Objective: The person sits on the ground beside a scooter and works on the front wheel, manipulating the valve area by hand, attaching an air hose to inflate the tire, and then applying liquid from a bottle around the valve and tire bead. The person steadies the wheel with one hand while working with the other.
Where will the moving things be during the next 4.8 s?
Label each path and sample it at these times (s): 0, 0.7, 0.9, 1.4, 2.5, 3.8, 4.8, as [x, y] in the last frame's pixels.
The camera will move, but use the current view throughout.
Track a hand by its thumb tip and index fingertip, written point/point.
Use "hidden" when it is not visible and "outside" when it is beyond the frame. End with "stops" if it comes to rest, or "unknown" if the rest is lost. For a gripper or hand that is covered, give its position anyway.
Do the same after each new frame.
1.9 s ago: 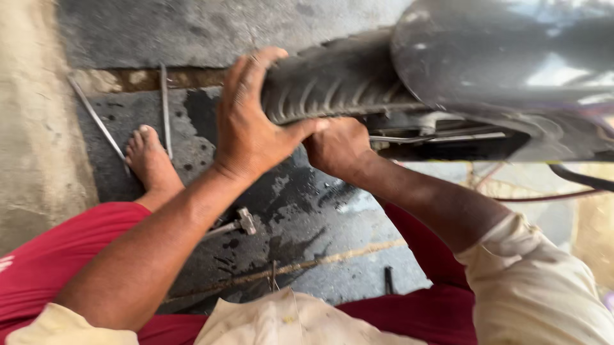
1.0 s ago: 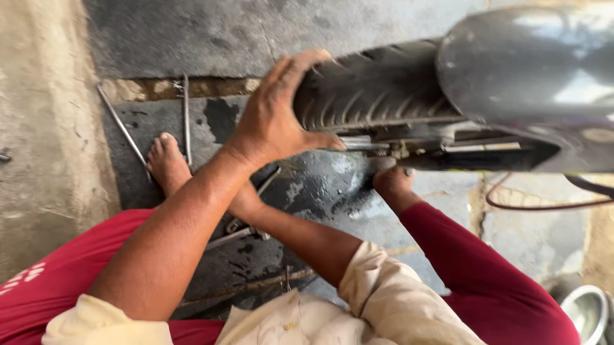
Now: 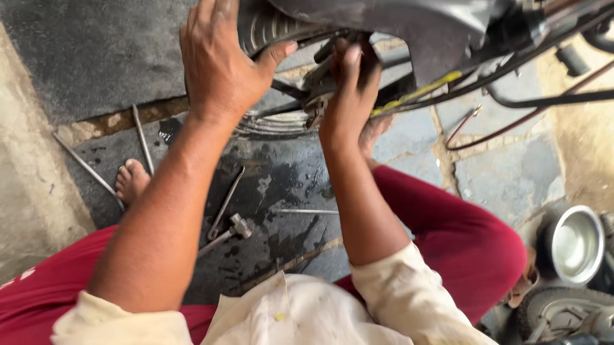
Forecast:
front wheel with black tire: [288, 67] [307, 75] [301, 75] [297, 79] [275, 72] [299, 87] [261, 85]
left hand: [291, 51]/outside [319, 45]/outside [313, 33]/outside [289, 53]/outside [242, 96]/[190, 24] [269, 87]/[214, 13] [235, 111]/[179, 50]
right hand: [357, 49]/[354, 38] [389, 40]/[384, 43] [383, 36]/[381, 39] [399, 33]/[386, 23] [328, 86]/[353, 70] [377, 83]/[376, 95] [271, 66]/[272, 39]

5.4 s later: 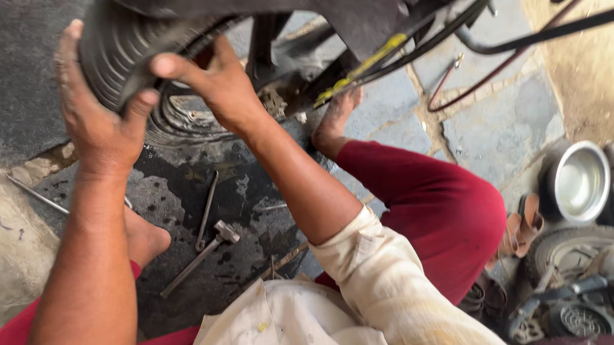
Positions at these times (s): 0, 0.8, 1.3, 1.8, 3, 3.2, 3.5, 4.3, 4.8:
front wheel with black tire: [187, 62] [200, 62] [209, 62] [211, 63] [213, 76] [214, 76] [213, 74] [210, 80] [208, 78]
left hand: [158, 104]/[77, 46] [152, 105]/[93, 72] [178, 114]/[89, 23] [170, 127]/[112, 64] [171, 142]/[111, 68] [168, 136]/[110, 69] [169, 140]/[104, 66] [164, 131]/[105, 69] [163, 131]/[105, 71]
right hand: [161, 68]/[182, 33] [138, 102]/[184, 79] [197, 95]/[210, 78] [178, 92]/[181, 92] [189, 123]/[189, 103] [187, 116]/[185, 100] [183, 112]/[185, 100] [205, 116]/[193, 115] [186, 90]/[181, 87]

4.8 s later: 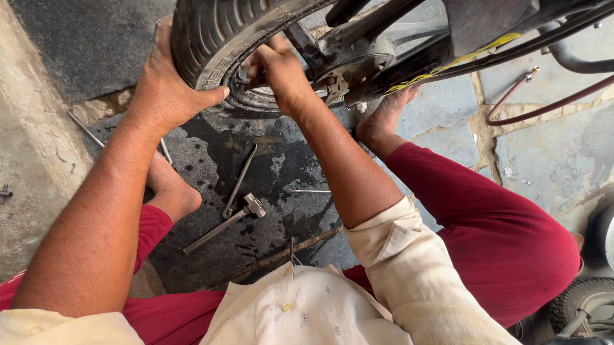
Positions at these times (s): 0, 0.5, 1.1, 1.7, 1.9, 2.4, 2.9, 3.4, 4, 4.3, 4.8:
front wheel with black tire: [278, 43] [276, 44] [273, 48] [288, 49] [267, 51] [281, 40] stops
small metal valve tool: [5, 195] [5, 195] [5, 195] [5, 195] [47, 174] [155, 120] [269, 64] [260, 63] [261, 65] hidden hidden
left hand: [224, 90]/[185, 17] [225, 92]/[184, 20] [233, 92]/[182, 18] [81, 167]/[65, 172] [30, 183]/[19, 193] [140, 151]/[135, 154] [255, 64]/[259, 56] [252, 74]/[255, 65] [252, 86]/[254, 72] [248, 93]/[253, 80] [253, 103]/[250, 76]
right hand: [254, 52]/[249, 48] [252, 56]/[252, 59] [247, 65]/[244, 75] [269, 41]/[271, 70] [255, 46]/[262, 74] [275, 61]/[272, 78] [278, 83]/[279, 62] [273, 61]/[275, 62] [269, 47]/[269, 71] [266, 50]/[266, 63] [279, 86]/[263, 50]

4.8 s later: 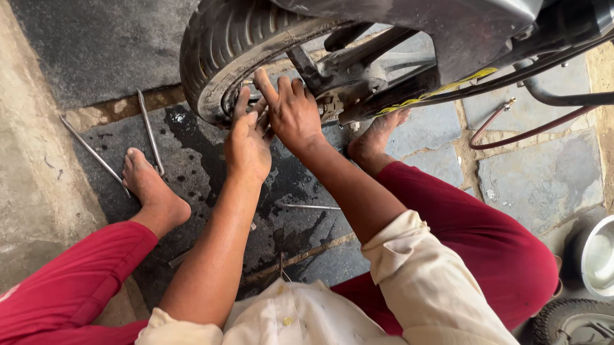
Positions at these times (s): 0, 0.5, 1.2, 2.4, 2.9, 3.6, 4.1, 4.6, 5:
left hand: [249, 118]/[247, 92] [265, 128]/[248, 100] [251, 92]/[257, 79] [254, 90]/[267, 88] [257, 87]/[267, 84] [266, 136]/[264, 144] outside outside [114, 158]/[118, 156]
right hand: [275, 104]/[262, 69] [271, 106]/[258, 65] [265, 97]/[253, 65] [246, 78]/[247, 78] [240, 84]/[243, 81] [270, 87]/[269, 85] [294, 83]/[286, 84] [314, 93]/[306, 91] [272, 93]/[273, 95]

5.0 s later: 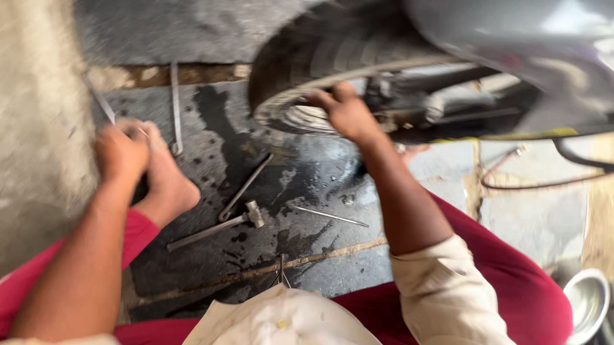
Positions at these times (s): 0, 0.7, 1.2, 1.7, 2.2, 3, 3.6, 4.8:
small metal valve tool: hidden hidden hidden hidden hidden [300, 126] [287, 137] [305, 129]
left hand: [138, 126]/[142, 125] [294, 123]/[293, 118] [291, 114]/[290, 111] [293, 112]/[294, 107] [303, 104]/[300, 97] [297, 100]/[302, 99] [285, 109]/[295, 108] [301, 122]/[300, 118]
right hand: [317, 95]/[316, 97] [314, 88]/[318, 81] [321, 84]/[323, 83] [326, 82]/[330, 74] [326, 92]/[332, 81] [310, 113]/[315, 103] [306, 84]/[306, 87] [305, 72]/[303, 92]

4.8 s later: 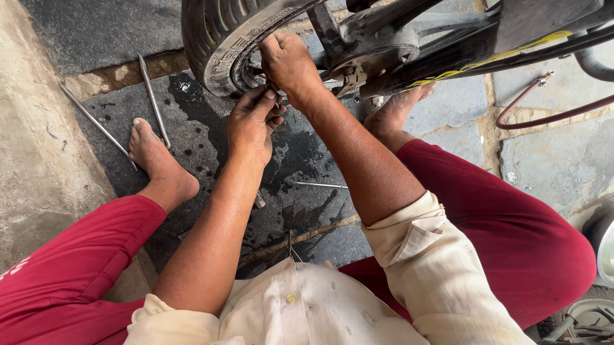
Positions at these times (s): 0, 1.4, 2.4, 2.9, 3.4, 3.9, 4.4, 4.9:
front wheel with black tire: [288, 34] [288, 34] [288, 34] [288, 34] [288, 34] [288, 34] [288, 34] [291, 18]
small metal valve tool: [278, 100] [274, 47] [278, 52] hidden hidden hidden hidden hidden
left hand: [271, 93]/[271, 89] [262, 46]/[270, 45] [270, 47]/[277, 50] [273, 46]/[277, 41] [270, 52]/[273, 45] [268, 42]/[271, 52] [233, 96]/[214, 92] [241, 81]/outside
right hand: [263, 36]/[266, 59] [287, 44]/[281, 50] [285, 40]/[283, 49] [284, 39]/[279, 47] [280, 35]/[281, 50] [280, 57]/[283, 34] [269, 45]/[276, 46] [275, 38]/[272, 50]

